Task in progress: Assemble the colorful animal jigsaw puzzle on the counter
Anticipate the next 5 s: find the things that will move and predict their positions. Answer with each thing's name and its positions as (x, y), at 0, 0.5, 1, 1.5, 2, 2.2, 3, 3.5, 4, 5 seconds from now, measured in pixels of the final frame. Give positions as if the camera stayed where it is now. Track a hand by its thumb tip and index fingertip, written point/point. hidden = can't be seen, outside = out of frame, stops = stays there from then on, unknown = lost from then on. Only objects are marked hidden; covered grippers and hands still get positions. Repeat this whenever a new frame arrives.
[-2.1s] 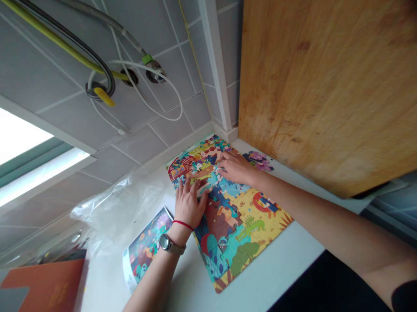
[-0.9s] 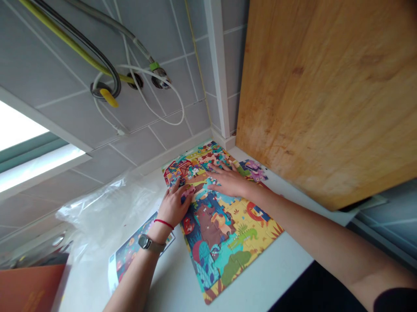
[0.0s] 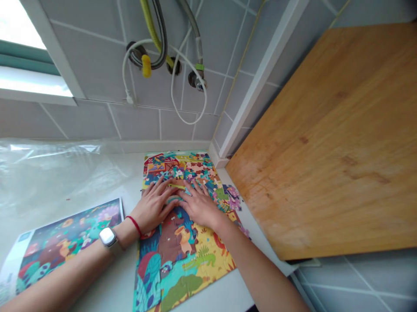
left hand: (176, 201)/(178, 190) (176, 200)/(179, 192) (174, 200)/(179, 192) (173, 199)/(178, 192) (178, 209)/(187, 201) (179, 208)/(185, 205) (181, 207)/(184, 194) (178, 202)/(178, 190) stops
right hand: (179, 203)/(176, 190) (187, 197)/(183, 185) (186, 197)/(183, 185) unknown

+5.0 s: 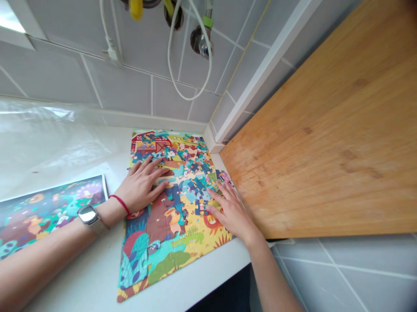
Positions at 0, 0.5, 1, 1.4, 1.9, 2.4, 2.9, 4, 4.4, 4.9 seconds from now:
blue puzzle piece with orange figure: hidden hidden (220, 180) (224, 177) (194, 173) (156, 181) (167, 179) (161, 181) (165, 181) (169, 181)
left hand: (166, 182)/(168, 172) (167, 182)/(168, 172) (167, 179)/(170, 174) (121, 149)/(143, 159) (112, 147)/(142, 159) (111, 146)/(143, 161) (127, 153)/(152, 169) (148, 171)/(164, 182) (182, 201)/(175, 203) (186, 212)/(181, 199)
right hand: (207, 207)/(206, 189) (215, 193)/(219, 178) (224, 185)/(220, 175) (223, 181)/(220, 176) (193, 167)/(195, 162) (157, 174)/(158, 172) (171, 172)/(169, 170) (167, 179)/(167, 172) (173, 176)/(167, 172) (178, 172)/(170, 168)

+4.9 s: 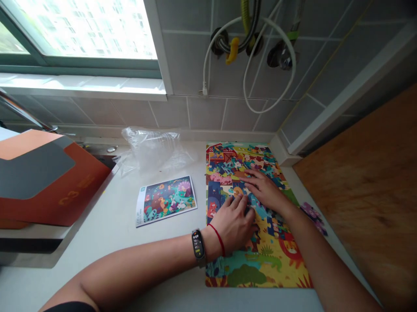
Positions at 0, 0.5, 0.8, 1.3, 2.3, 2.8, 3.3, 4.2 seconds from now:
left hand: (258, 227)/(251, 212) (260, 233)/(252, 210) (261, 233)/(253, 211) (260, 235)/(252, 211) (255, 235)/(251, 211) stops
right hand: (246, 183)/(237, 179) (247, 181)/(240, 177) (248, 191)/(238, 177) (252, 180)/(244, 172) (239, 187)/(235, 177) (239, 187)/(235, 176) (276, 187)/(274, 179) (280, 188)/(281, 180)

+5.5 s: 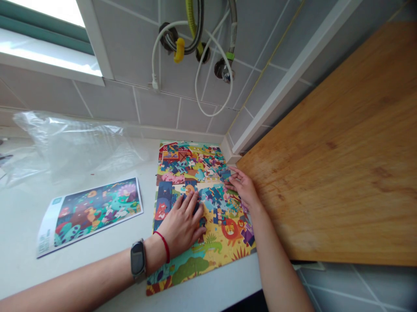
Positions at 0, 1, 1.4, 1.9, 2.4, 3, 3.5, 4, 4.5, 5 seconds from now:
teal and blue puzzle piece: (225, 174) (215, 181) (220, 177) (229, 177) (226, 177) stops
left hand: (206, 228)/(202, 206) (207, 228)/(202, 205) (206, 228)/(202, 205) (206, 228)/(202, 205) (203, 215)/(201, 206) (178, 178)/(179, 176) (178, 178)/(175, 177) (173, 177)/(176, 164) (172, 168)/(168, 163) (173, 167)/(167, 160)
right hand: (227, 178)/(228, 170) (216, 181)/(216, 180) (222, 177)/(221, 176) (233, 172)/(229, 172) (231, 176)/(227, 175) (227, 176)/(225, 175) stops

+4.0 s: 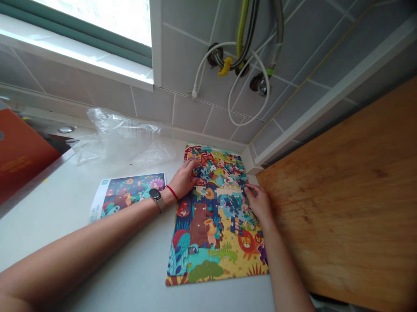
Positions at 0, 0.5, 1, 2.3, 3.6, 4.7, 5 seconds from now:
teal and blue puzzle piece: (243, 185) (242, 185) (242, 185) (203, 181) hidden hidden hidden
dark blue puzzle piece: (197, 171) (199, 166) (201, 166) (199, 179) hidden hidden hidden
left hand: (195, 178)/(200, 167) (197, 170)/(193, 164) (198, 169)/(193, 162) (198, 183)/(200, 182) (178, 164)/(182, 164) (194, 183)/(197, 170) (195, 196)/(199, 180)
right hand: (246, 187)/(244, 186) (245, 186)/(244, 186) (246, 186)/(244, 186) (204, 182)/(200, 180) (261, 181)/(258, 180) (256, 182)/(253, 181) (256, 182)/(252, 181)

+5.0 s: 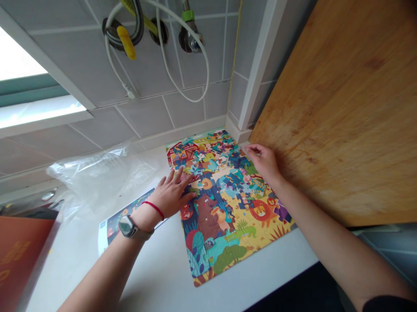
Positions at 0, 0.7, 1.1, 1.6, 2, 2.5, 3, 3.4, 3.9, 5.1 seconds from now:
left hand: (193, 193)/(193, 175) (203, 214)/(207, 192) (243, 234)/(246, 207) (251, 248)/(249, 214) (241, 290)/(250, 264) (191, 286)/(195, 259) (195, 278)/(197, 254) (199, 281)/(200, 258) (200, 282)/(199, 259) (204, 285)/(207, 262)
right hand: (246, 148)/(243, 150) (260, 136)/(251, 145) (263, 134)/(255, 141) (271, 131)/(266, 134) (242, 154)/(238, 156) (231, 185)/(221, 179) (229, 185)/(221, 175) (226, 181)/(221, 176) (228, 170)/(226, 168) unknown

